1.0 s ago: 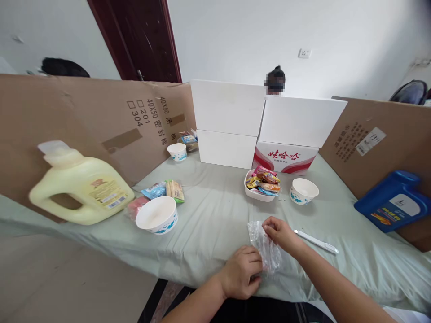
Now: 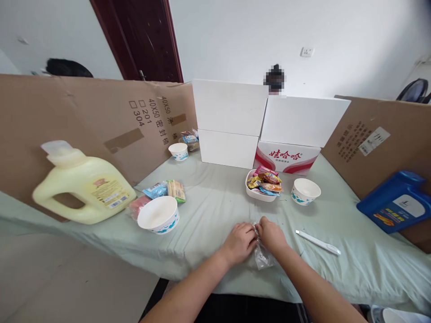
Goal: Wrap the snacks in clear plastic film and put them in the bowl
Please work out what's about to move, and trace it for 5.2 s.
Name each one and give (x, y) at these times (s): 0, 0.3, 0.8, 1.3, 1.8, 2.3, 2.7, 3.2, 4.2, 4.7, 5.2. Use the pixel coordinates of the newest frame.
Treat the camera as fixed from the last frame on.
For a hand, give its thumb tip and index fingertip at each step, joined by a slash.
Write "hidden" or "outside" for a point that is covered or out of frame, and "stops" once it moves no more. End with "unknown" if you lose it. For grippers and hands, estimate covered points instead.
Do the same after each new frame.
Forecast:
clear plastic film: (262, 250) (266, 245) (267, 248) (264, 250) (261, 242) (260, 239) (262, 236) (256, 230) hidden hidden hidden
clear plastic film: (176, 190) (176, 190) (176, 190) (176, 190) (176, 190) (176, 190) (176, 190) (176, 190) (176, 190) (176, 190) (215, 190)
green and yellow snack packet: (176, 190) (176, 190) (176, 190) (176, 190) (176, 190) (176, 190) (176, 190) (176, 190) (176, 190) (176, 190) (215, 190)
left hand: (258, 241)/(258, 241) (259, 245)/(263, 236) (259, 246)/(266, 236) (261, 252)/(267, 247) (251, 245)/(266, 227) (253, 243)/(261, 241) (254, 240)/(260, 238) (248, 235)/(256, 234) (253, 242)/(256, 238) (241, 229)/(243, 218) unknown
right hand: (259, 224)/(261, 226) (273, 229)/(272, 225) (283, 296)/(274, 275) (272, 274)/(261, 266) (268, 238)/(260, 236) (263, 228)/(262, 229) (268, 231)/(265, 223) (250, 255)/(252, 228) unknown

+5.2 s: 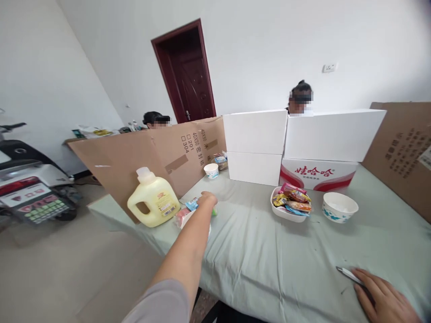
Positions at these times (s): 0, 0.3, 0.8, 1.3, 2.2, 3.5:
clear plastic film: (244, 206) (265, 207) (286, 255) (290, 254) (293, 256) (289, 279)
green and yellow snack packet: (244, 206) (265, 207) (288, 256) (289, 255) (292, 257) (285, 256)
white utility knife: (352, 275) (352, 275) (359, 279) (316, 269) (378, 288) (378, 288)

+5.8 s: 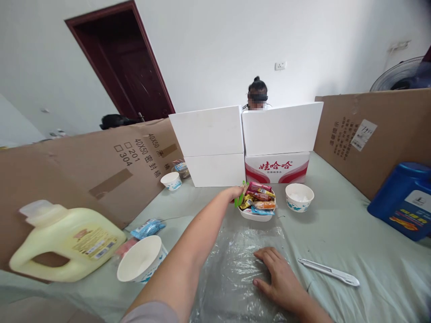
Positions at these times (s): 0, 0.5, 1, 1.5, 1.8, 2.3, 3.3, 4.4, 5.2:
clear plastic film: (239, 274) (241, 272) (245, 281) (237, 281) (258, 302) (261, 296) (258, 293) (260, 283) (261, 283)
right hand: (256, 282)/(254, 258) (256, 281)/(253, 262) (257, 279)/(254, 266) (248, 291)/(249, 253) (280, 273)/(271, 264) (294, 286)/(288, 270) (305, 290)/(307, 298) (291, 263)/(292, 261) (291, 263)/(293, 258)

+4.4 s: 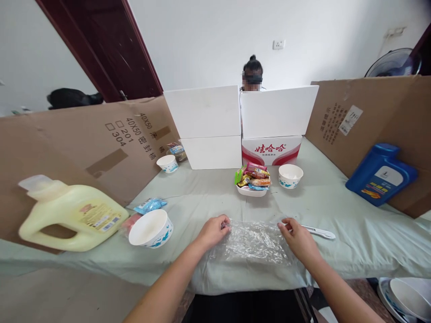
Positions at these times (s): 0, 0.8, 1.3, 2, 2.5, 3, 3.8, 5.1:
clear plastic film: (255, 241) (256, 241) (254, 239) (250, 233) (246, 233) (248, 235) (249, 239) (243, 242)
left hand: (227, 229)/(228, 226) (227, 229)/(228, 228) (224, 226)/(225, 227) (221, 225)/(221, 228) (219, 225)/(219, 227) (221, 228)/(221, 232) (224, 237)/(225, 239) (212, 223)/(210, 221)
right hand: (280, 225)/(281, 224) (280, 224)/(281, 222) (276, 218)/(280, 222) (273, 205)/(273, 211) (271, 203)/(272, 210) (269, 221)/(271, 224) (270, 217)/(268, 218) (270, 222)/(269, 219)

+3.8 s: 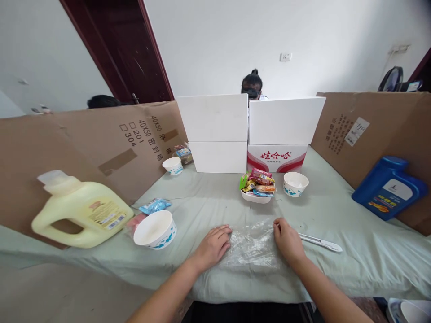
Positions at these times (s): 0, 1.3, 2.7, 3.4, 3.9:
left hand: (227, 243)/(229, 245) (216, 227)/(214, 224) (250, 269)/(252, 242) (225, 288)/(228, 269) (215, 238)/(218, 238)
right hand: (275, 225)/(273, 225) (275, 230)/(273, 226) (282, 229)/(282, 227) (281, 282)/(273, 263) (283, 243)/(281, 247)

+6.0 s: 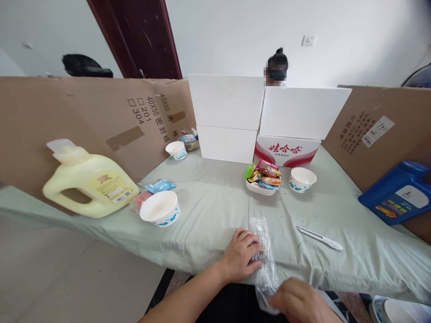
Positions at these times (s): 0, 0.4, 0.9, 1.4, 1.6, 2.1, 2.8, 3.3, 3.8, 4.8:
clear plastic film: (265, 264) (261, 241) (262, 242) (260, 241) (261, 241) (258, 240) (256, 239) (255, 241) (259, 240) (259, 230)
left hand: (262, 265)/(263, 253) (247, 246)/(254, 222) (252, 267)/(265, 265) (254, 263)/(261, 262) (252, 261)/(260, 258) (254, 262)/(261, 259) (253, 261)/(259, 258) (252, 242)/(256, 241) (252, 244)/(257, 245) (249, 240)/(258, 237)
right hand: (280, 306)/(270, 309) (260, 221)/(255, 218) (259, 221)/(257, 217) (258, 221)/(257, 218) (259, 221)/(257, 218) (262, 231)/(256, 231) (257, 237)/(250, 229) (251, 248)/(250, 223) (263, 272)/(253, 255) (267, 220)/(264, 217)

